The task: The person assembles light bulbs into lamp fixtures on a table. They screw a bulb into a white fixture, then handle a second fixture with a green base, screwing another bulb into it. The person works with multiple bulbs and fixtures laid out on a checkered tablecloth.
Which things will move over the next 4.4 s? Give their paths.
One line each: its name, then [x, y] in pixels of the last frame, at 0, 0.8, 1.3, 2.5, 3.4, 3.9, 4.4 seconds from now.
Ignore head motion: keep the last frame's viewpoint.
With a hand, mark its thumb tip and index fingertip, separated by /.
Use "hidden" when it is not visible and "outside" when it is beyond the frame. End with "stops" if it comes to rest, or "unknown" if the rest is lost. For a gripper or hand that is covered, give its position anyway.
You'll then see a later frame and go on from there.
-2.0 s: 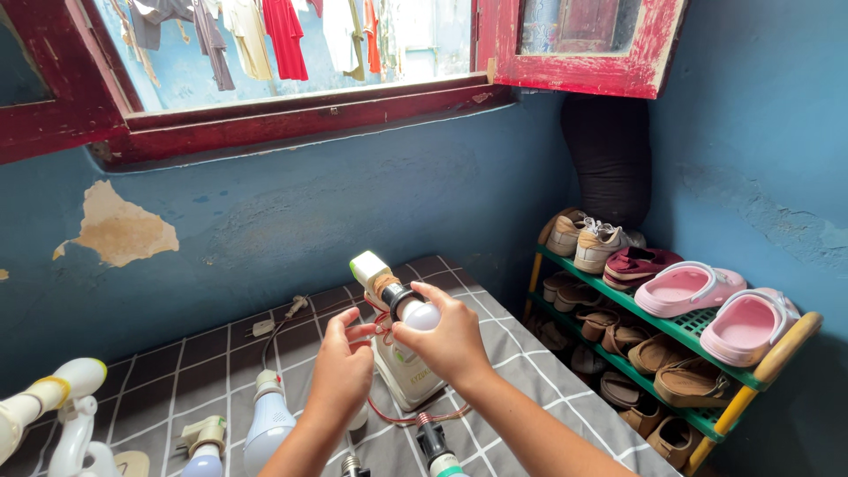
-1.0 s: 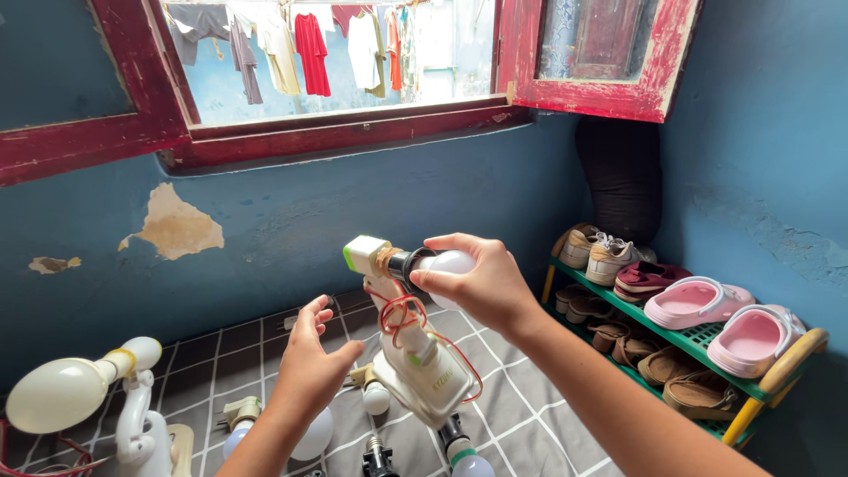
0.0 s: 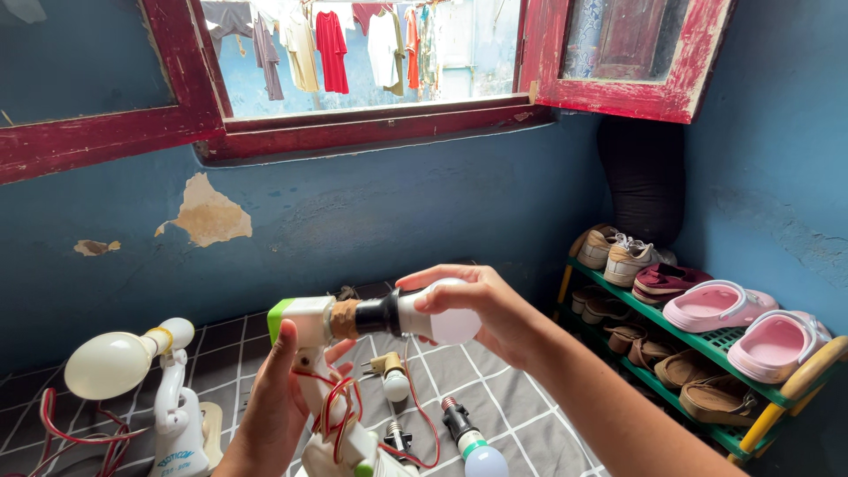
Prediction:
white desk lamp with green cap, black socket and red cord: [318, 323] [284, 358] [274, 368] [253, 370] [247, 376] stops
white LED light bulb: [444, 314] [410, 349] [395, 354] [376, 358] [365, 354] [366, 360] [368, 361]
left hand: [284, 329]/[324, 324] [262, 352]/[286, 369] [247, 362]/[272, 379] [229, 362]/[245, 383] [218, 369]/[243, 381] [220, 369]/[244, 382] [219, 375]/[239, 375]
right hand: [424, 303]/[402, 289] [384, 318]/[374, 317] [362, 336]/[364, 341] [345, 349]/[349, 341] [334, 390]/[337, 348] [344, 337]/[353, 306] [332, 348]/[347, 349]

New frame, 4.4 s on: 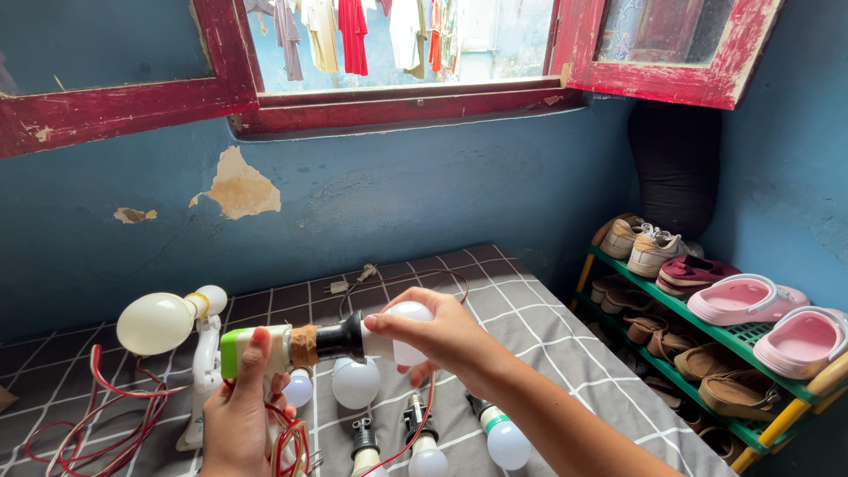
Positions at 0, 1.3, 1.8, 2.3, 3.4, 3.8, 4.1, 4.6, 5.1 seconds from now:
white desk lamp with green cap, black socket and red cord: [282, 348] [282, 349] [282, 350] [277, 348] [274, 355] [270, 355] stops
left hand: [255, 343]/[271, 345] [258, 340]/[274, 355] [257, 339]/[276, 357] [254, 339]/[271, 355] [249, 347]/[267, 356] [247, 345]/[263, 363] stops
right hand: [369, 319]/[379, 322] [388, 295]/[394, 307] [376, 324]/[384, 320] [373, 348]/[378, 305] [373, 324]/[378, 320] [372, 342]/[374, 304] [371, 340]/[376, 300] [388, 293]/[398, 314] [372, 323]/[371, 312]

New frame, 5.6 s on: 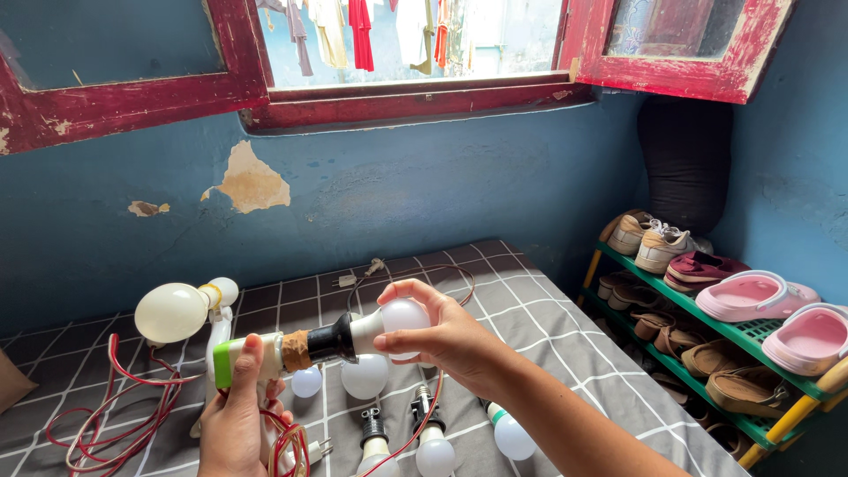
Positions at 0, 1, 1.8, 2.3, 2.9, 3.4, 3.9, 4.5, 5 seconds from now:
white desk lamp with green cap, black socket and red cord: [273, 355] [278, 352] [270, 353] [266, 354] [265, 355] [265, 355] [268, 356] [261, 359] [256, 363]
left hand: [251, 343]/[269, 364] [255, 346]/[271, 352] [247, 343]/[267, 359] [242, 348]/[259, 363] [242, 348]/[257, 367] [240, 348]/[257, 364] [243, 350]/[260, 364] [236, 351]/[257, 368] [228, 352]/[252, 368]
right hand: [377, 344]/[380, 304] [385, 302]/[381, 311] [386, 320]/[365, 298] [387, 294]/[378, 322] [388, 334]/[376, 302] [374, 321]/[379, 310] [375, 333]/[378, 301] [376, 370]/[379, 297] [382, 365]/[383, 295]

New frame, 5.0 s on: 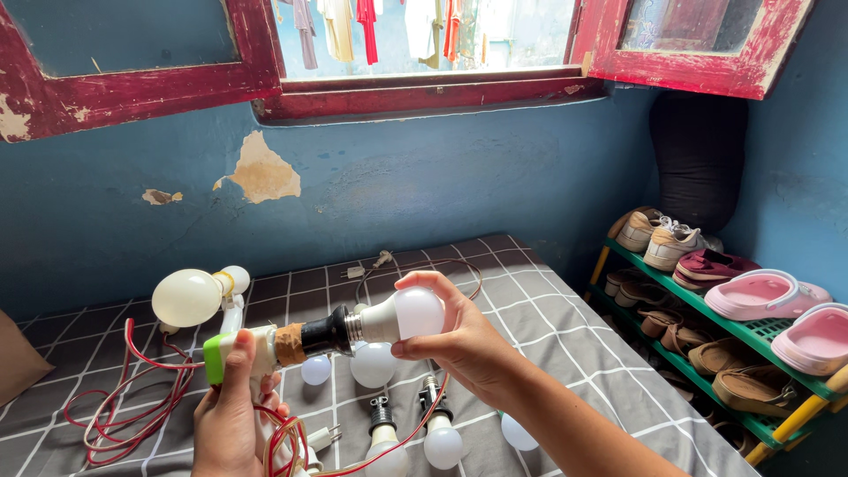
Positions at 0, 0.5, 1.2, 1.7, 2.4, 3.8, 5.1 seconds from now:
white desk lamp with green cap, black socket and red cord: [268, 350] [257, 351] [260, 362] [264, 365] [260, 366] [255, 364] [273, 356]
white LED light bulb: [404, 315] [412, 310] [410, 318] [397, 333] [404, 334] [411, 332] [414, 334]
left hand: [241, 338]/[264, 355] [219, 343]/[257, 349] [227, 347]/[276, 358] [231, 351]/[296, 358] [224, 352]/[292, 354] [219, 349]/[286, 353] [241, 348]/[276, 355]
right hand: [395, 354]/[396, 286] [405, 344]/[409, 279] [404, 326]/[406, 281] [407, 323]/[393, 305] [422, 318]/[390, 311] [428, 321]/[408, 305] [411, 340]/[412, 303]

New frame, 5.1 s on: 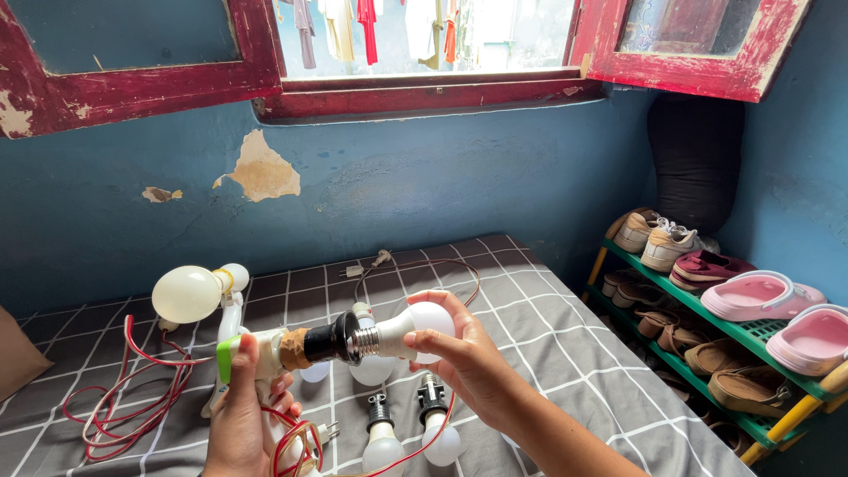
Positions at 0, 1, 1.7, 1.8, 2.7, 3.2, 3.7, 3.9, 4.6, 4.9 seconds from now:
white desk lamp with green cap, black socket and red cord: [272, 354] [283, 344] [278, 340] [278, 339] [280, 337] stops
left hand: [240, 345]/[275, 353] [258, 332]/[283, 354] [251, 331]/[277, 351] [251, 333]/[276, 349] [253, 330]/[275, 342] [262, 327]/[280, 347] stops
right hand: [409, 338]/[411, 302] [395, 337]/[401, 293] [392, 358]/[402, 288] [393, 359]/[401, 290] [387, 351]/[400, 299] [399, 315]/[402, 333] [391, 343]/[408, 291] [397, 357]/[408, 295] [403, 315]/[409, 324] [401, 323]/[408, 314]

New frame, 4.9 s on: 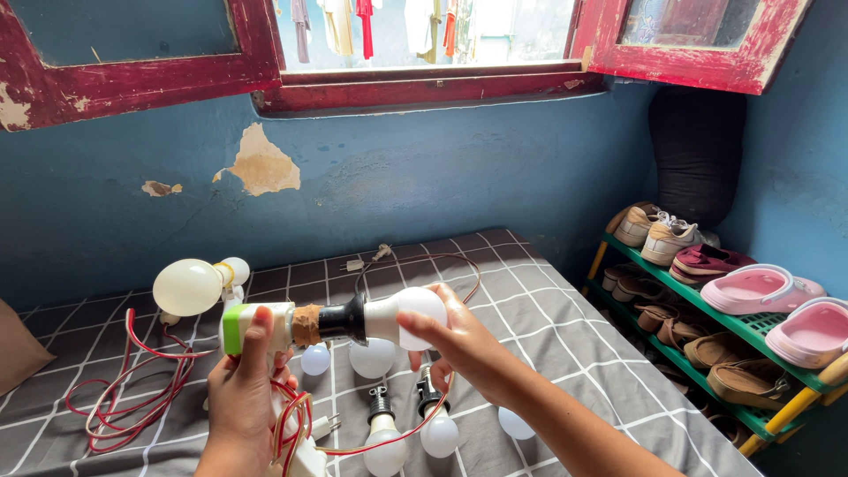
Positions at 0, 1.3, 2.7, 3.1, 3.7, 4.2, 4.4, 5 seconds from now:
right hand: [401, 316]/[408, 308] [411, 297]/[409, 311] [398, 334]/[406, 291] [400, 339]/[401, 305] [402, 311]/[403, 311] [397, 311]/[404, 293] [398, 302]/[403, 305] [398, 323]/[424, 280]

